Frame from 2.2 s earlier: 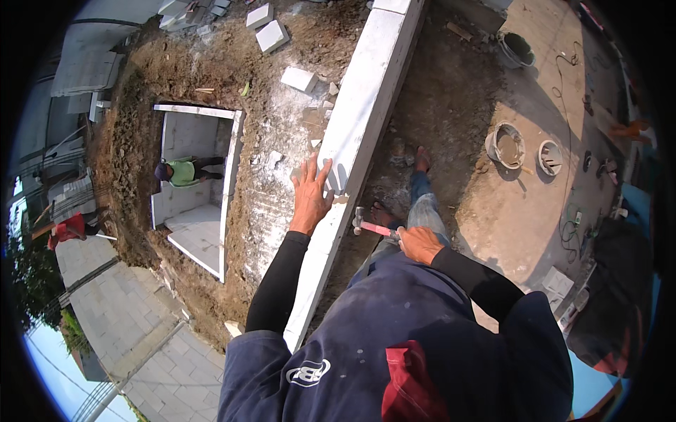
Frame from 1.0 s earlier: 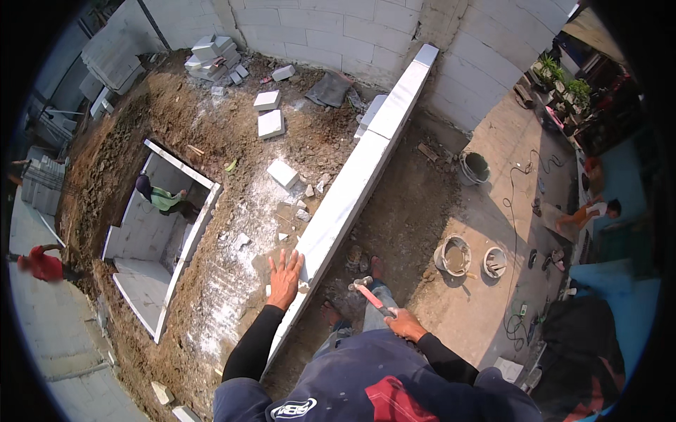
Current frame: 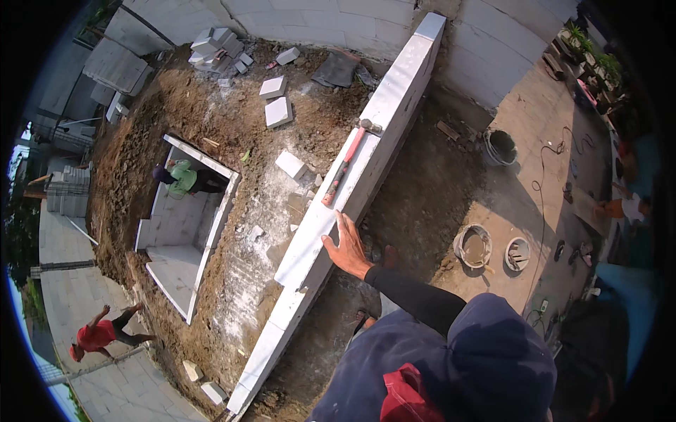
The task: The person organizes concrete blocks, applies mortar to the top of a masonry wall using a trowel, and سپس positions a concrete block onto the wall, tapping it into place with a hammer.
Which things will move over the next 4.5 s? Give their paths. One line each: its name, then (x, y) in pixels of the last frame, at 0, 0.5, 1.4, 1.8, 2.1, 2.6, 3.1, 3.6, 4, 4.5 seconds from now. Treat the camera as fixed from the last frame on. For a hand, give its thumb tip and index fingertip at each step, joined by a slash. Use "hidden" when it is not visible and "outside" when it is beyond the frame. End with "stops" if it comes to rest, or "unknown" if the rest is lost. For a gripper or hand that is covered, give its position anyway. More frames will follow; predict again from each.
left hand: (337, 362)/(340, 362) (360, 352)/(367, 351) (441, 377)/(444, 368) (452, 380)/(456, 374) (456, 374)/(458, 370) (447, 378)/(445, 372) (443, 377)/(444, 373) (463, 378)/(447, 384) (478, 370)/(453, 381) (473, 369)/(446, 376)
right hand: (325, 237)/(339, 210) (479, 339)/(481, 345) (469, 273)/(467, 266) (488, 301)/(489, 298) (511, 300)/(511, 300) (498, 318)/(497, 314) (519, 320)/(519, 317) (507, 293)/(510, 291) (486, 269)/(492, 265) (490, 264)/(489, 272)

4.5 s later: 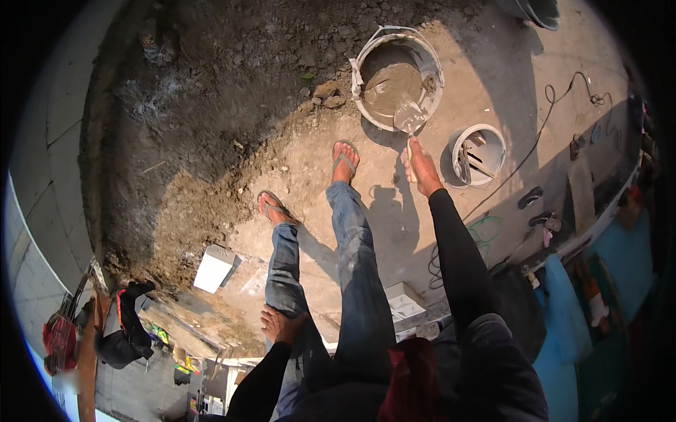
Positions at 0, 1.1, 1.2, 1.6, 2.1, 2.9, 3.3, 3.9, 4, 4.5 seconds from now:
wooden-handled trowel: (410, 129) (436, 69) (438, 82) (440, 97) (433, 115) (392, 113) (380, 74) (415, 99) (417, 100) (407, 81)
left hand: (307, 317)/(263, 307) (312, 320)/(272, 310) (316, 319)/(276, 309) (318, 319)/(278, 309) (317, 319)/(277, 309) (306, 318)/(265, 305) (295, 317)/(257, 305) (297, 319)/(256, 305) (298, 319)/(256, 306) (304, 322)/(263, 310)
right hand: (413, 138)/(406, 152) (448, 82)/(453, 83) (451, 90)/(456, 93) (455, 101)/(462, 100) (446, 124)/(461, 135) (403, 112)/(390, 120) (390, 72)/(383, 74) (417, 95)/(405, 104) (423, 103)/(422, 114) (418, 102)/(422, 98)

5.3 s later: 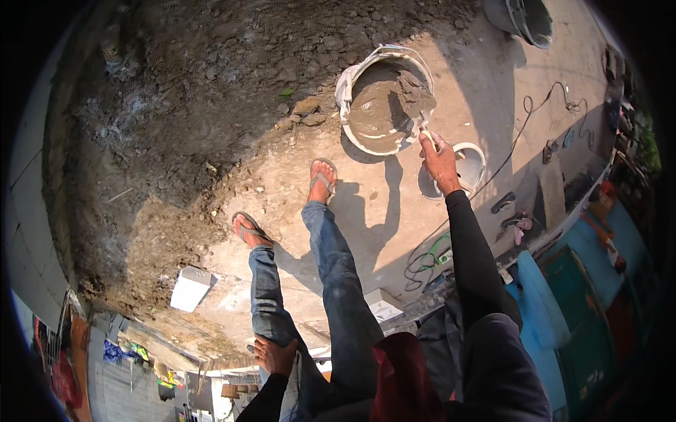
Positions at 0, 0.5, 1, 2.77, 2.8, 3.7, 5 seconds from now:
wooden-handled trowel: (411, 119) (407, 126) (375, 128) hidden hidden hidden hidden
left hand: (295, 344)/(254, 336) (294, 343)/(252, 336) (298, 343)/(256, 336) (153, 336)/(155, 326) (149, 336)/(151, 328) (98, 303)/(106, 312) (92, 297)/(101, 307)
right hand: (421, 136)/(424, 135) (411, 149)/(421, 141) (382, 147)/(389, 138) (51, 341)/(53, 323) (47, 335)/(48, 317) unknown

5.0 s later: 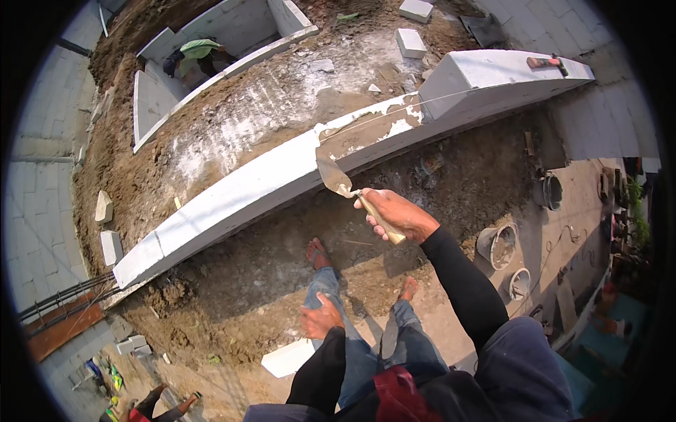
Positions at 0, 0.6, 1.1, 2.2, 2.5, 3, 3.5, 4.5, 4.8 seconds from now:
wooden-handled trowel: (346, 189) (330, 182) (387, 144) (404, 128) (328, 193) (392, 183) (418, 162) (412, 126) (412, 176)
right hand: (365, 191)/(362, 209) (344, 180)/(356, 199) (398, 151)/(401, 169) (415, 132)/(417, 150) (349, 189)/(359, 207) (403, 204)/(406, 210) (432, 175)/(430, 191) (421, 139)/(429, 146) (423, 190)/(422, 207)

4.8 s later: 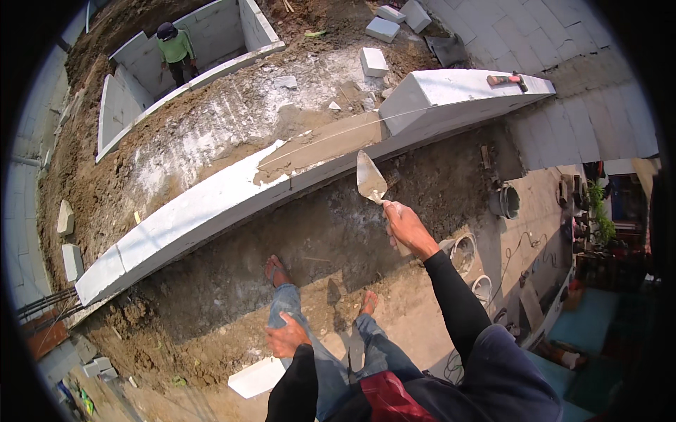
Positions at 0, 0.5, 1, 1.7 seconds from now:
wooden-handled trowel: (375, 190) (371, 145) (282, 231) (425, 343)
left hand: (281, 315)/(268, 331) (279, 312)/(265, 329) (277, 304)/(263, 322) (271, 291)/(255, 305)
right hand: (386, 203)/(385, 220) (378, 154)/(377, 172) (293, 248)/(302, 255) (418, 350)/(419, 357)

